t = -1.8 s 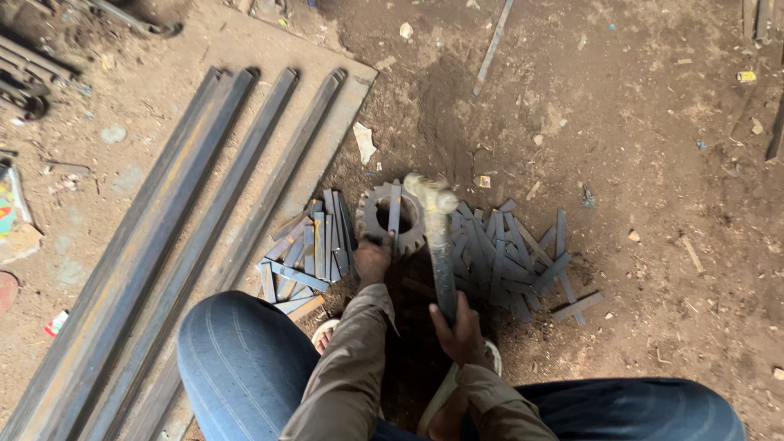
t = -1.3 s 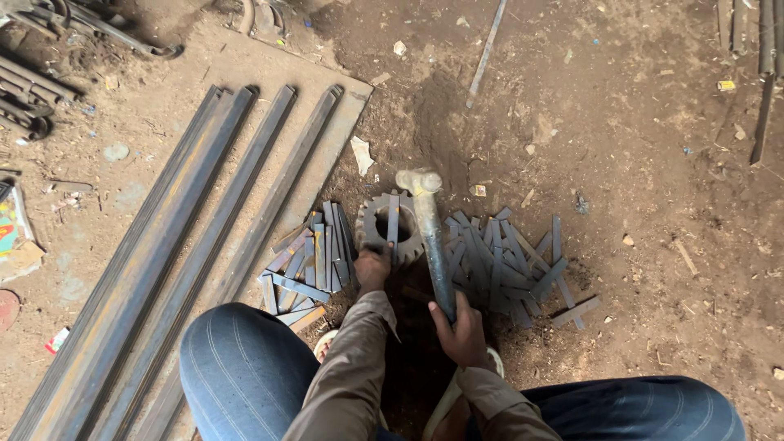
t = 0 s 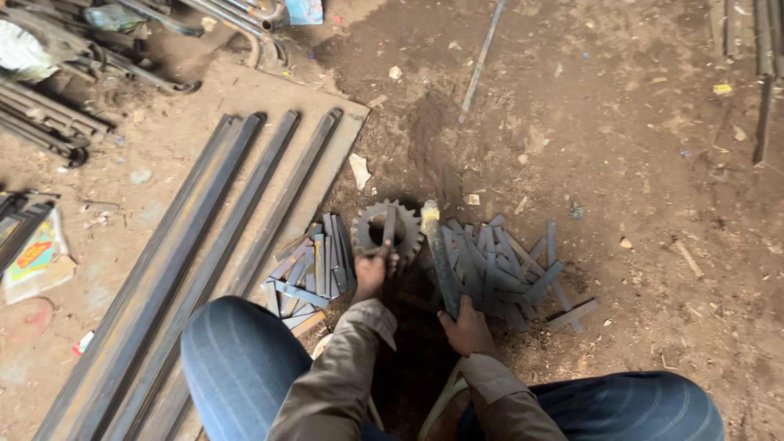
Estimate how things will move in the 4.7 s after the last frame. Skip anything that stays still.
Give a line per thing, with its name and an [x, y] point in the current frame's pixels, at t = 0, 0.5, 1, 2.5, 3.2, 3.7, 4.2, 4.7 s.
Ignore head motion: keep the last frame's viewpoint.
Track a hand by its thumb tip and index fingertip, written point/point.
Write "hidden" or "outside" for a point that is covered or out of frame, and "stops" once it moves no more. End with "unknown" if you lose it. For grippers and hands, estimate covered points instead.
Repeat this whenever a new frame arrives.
ball-peen hammer: [441, 260] [442, 261] [447, 248] [448, 259] [431, 240] [435, 255] [444, 255] [452, 255]
short flat steel strip: [388, 230] [386, 229] [393, 224] [390, 223] [389, 238] [386, 234] [396, 195] [414, 215]
left hand: [386, 243]/[391, 251] [396, 224]/[403, 236] [379, 251]/[378, 249] [393, 220]/[404, 235] [394, 258]/[375, 258] [388, 259]/[385, 260] [396, 223]/[400, 222] [394, 211]/[381, 218]
right hand: [440, 313]/[457, 304] [443, 316]/[464, 301] [441, 315]/[447, 314] [457, 308]/[472, 313] [437, 305]/[443, 296] [441, 306]/[453, 302] [447, 306]/[464, 302] [452, 308]/[462, 313]

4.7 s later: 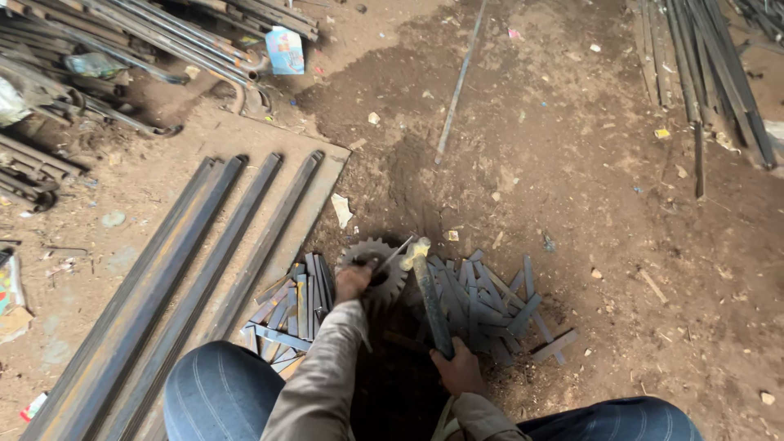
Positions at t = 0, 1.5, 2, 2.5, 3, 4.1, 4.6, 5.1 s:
ball-peen hammer: [430, 295] [434, 294] [430, 292] [436, 293] [432, 295] [455, 279] [434, 295] [431, 299]
short flat steel strip: [391, 257] [342, 237] [369, 271] [355, 245] [373, 271] [383, 264] stops
left hand: [371, 254]/[358, 262] [346, 246]/[336, 245] [381, 283]/[375, 280] [362, 242]/[341, 243] [368, 280]/[376, 281] [374, 297]/[371, 292] [376, 286]/[378, 296] [375, 270]/[380, 284]
right hand: [433, 348]/[443, 353] [436, 347]/[444, 346] [436, 346]/[448, 339] [436, 348]/[449, 348] [433, 350]/[446, 348] [433, 337]/[448, 330] [435, 349]/[447, 345] [436, 358]/[451, 350]

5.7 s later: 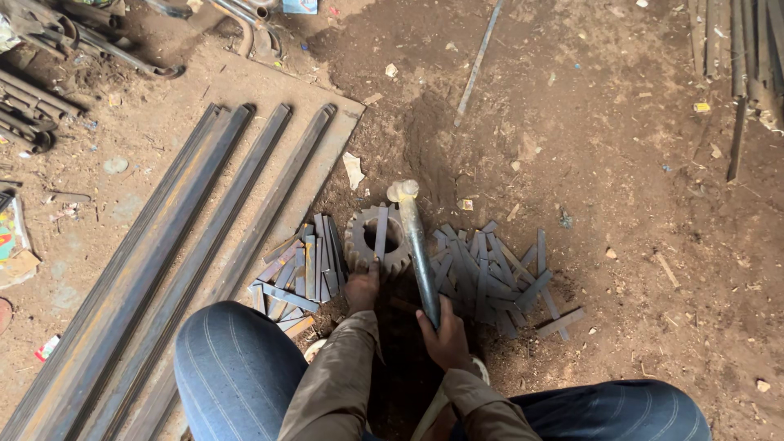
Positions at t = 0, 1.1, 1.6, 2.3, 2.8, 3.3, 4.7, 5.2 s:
ball-peen hammer: [418, 249] [425, 264] [424, 264] [422, 263] [421, 249] [424, 251] [426, 267] [425, 268]
left hand: [377, 261]/[376, 283] [370, 233]/[395, 247] [385, 262]/[372, 253] [377, 225]/[387, 244] [374, 272]/[371, 277] [373, 265]/[369, 270] [362, 234]/[372, 236] [373, 247]/[377, 251]
right hand: [420, 312]/[428, 299] [425, 318]/[436, 317] [425, 319]/[437, 318] [424, 319]/[443, 310] [423, 315]/[428, 304] [424, 310]/[435, 309] [424, 325]/[441, 322] [422, 325]/[438, 327]

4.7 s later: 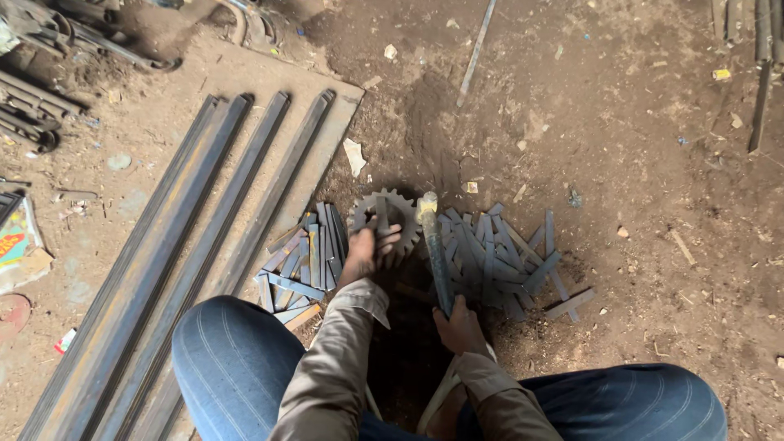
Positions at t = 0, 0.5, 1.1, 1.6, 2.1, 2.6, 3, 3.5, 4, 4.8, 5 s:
left hand: [372, 218]/[383, 220] [383, 231]/[388, 235] [386, 225]/[396, 243] [386, 218]/[398, 238] [387, 222]/[397, 242] [384, 219]/[398, 237] [385, 219]/[397, 238] [376, 248]/[374, 258] [376, 253]/[374, 261] [378, 260]/[370, 267] [381, 258]/[373, 264]
right hand: [436, 309]/[453, 306] [433, 309]/[450, 311] [435, 309]/[451, 307] [436, 309]/[452, 307] [437, 312]/[457, 304] [437, 310]/[459, 301] [436, 312]/[452, 309] [434, 305]/[442, 295] [430, 313]/[441, 306] [433, 300]/[451, 285] [434, 293]/[449, 285]

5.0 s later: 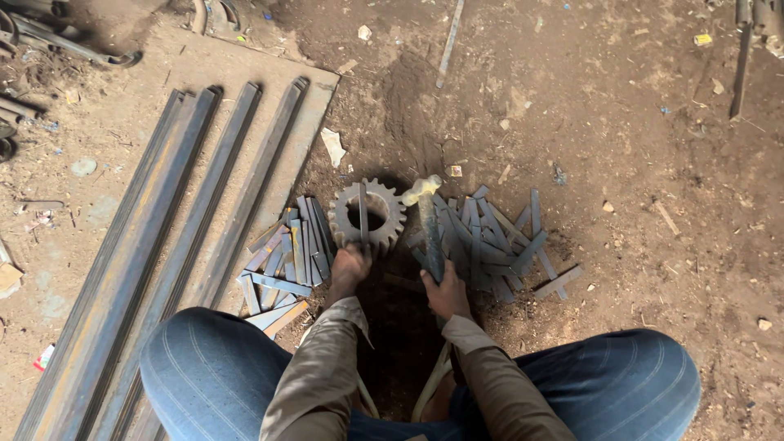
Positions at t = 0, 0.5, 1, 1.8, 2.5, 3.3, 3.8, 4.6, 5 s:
ball-peen hammer: [430, 229] [437, 237] [420, 229] [412, 237] [401, 223] [409, 227] [406, 231] [413, 252] [403, 234]
short flat steel strip: [363, 213] [365, 207] [359, 207] [367, 205] [369, 213] [370, 203] [369, 201] [411, 166] hidden
left hand: [369, 242]/[362, 248] [372, 235]/[365, 243] [357, 219]/[365, 235] [359, 224]/[357, 239] [366, 241]/[362, 246] [370, 229]/[375, 227] [365, 206]/[380, 218] [411, 214]/[415, 212] [319, 265]/[312, 278]
right hand: [422, 272]/[437, 263] [428, 272]/[451, 262] [417, 266]/[429, 264] [411, 274]/[421, 271] [405, 266]/[409, 256] [412, 263]/[427, 255] [407, 267]/[426, 254] [408, 272]/[424, 264] [404, 269]/[416, 270]

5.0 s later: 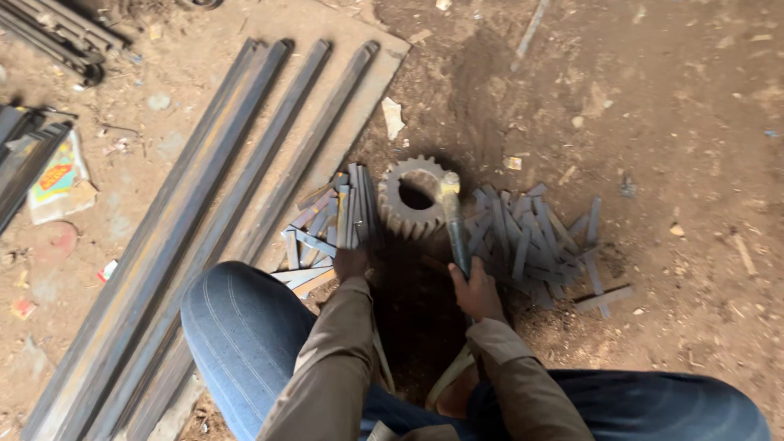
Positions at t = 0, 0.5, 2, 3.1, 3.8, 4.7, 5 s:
ball-peen hammer: [456, 227] [461, 223] [470, 233] [513, 241] [469, 237] [478, 233] [508, 212]
short flat bluish steel strip: [315, 243] [314, 232] [444, 203] [439, 191] [431, 197] stops
left hand: [361, 243]/[352, 255] [349, 249]/[343, 257] [416, 203]/[427, 207] [426, 221]/[421, 229] [423, 211]/[414, 215] [427, 223]/[409, 232] [419, 224]/[416, 238]
right hand: [451, 264]/[463, 267] [462, 266]/[480, 260] [468, 270]/[476, 272] [479, 285]/[490, 265] [469, 284]/[488, 283] [471, 281]/[482, 289] [482, 273]/[490, 273]

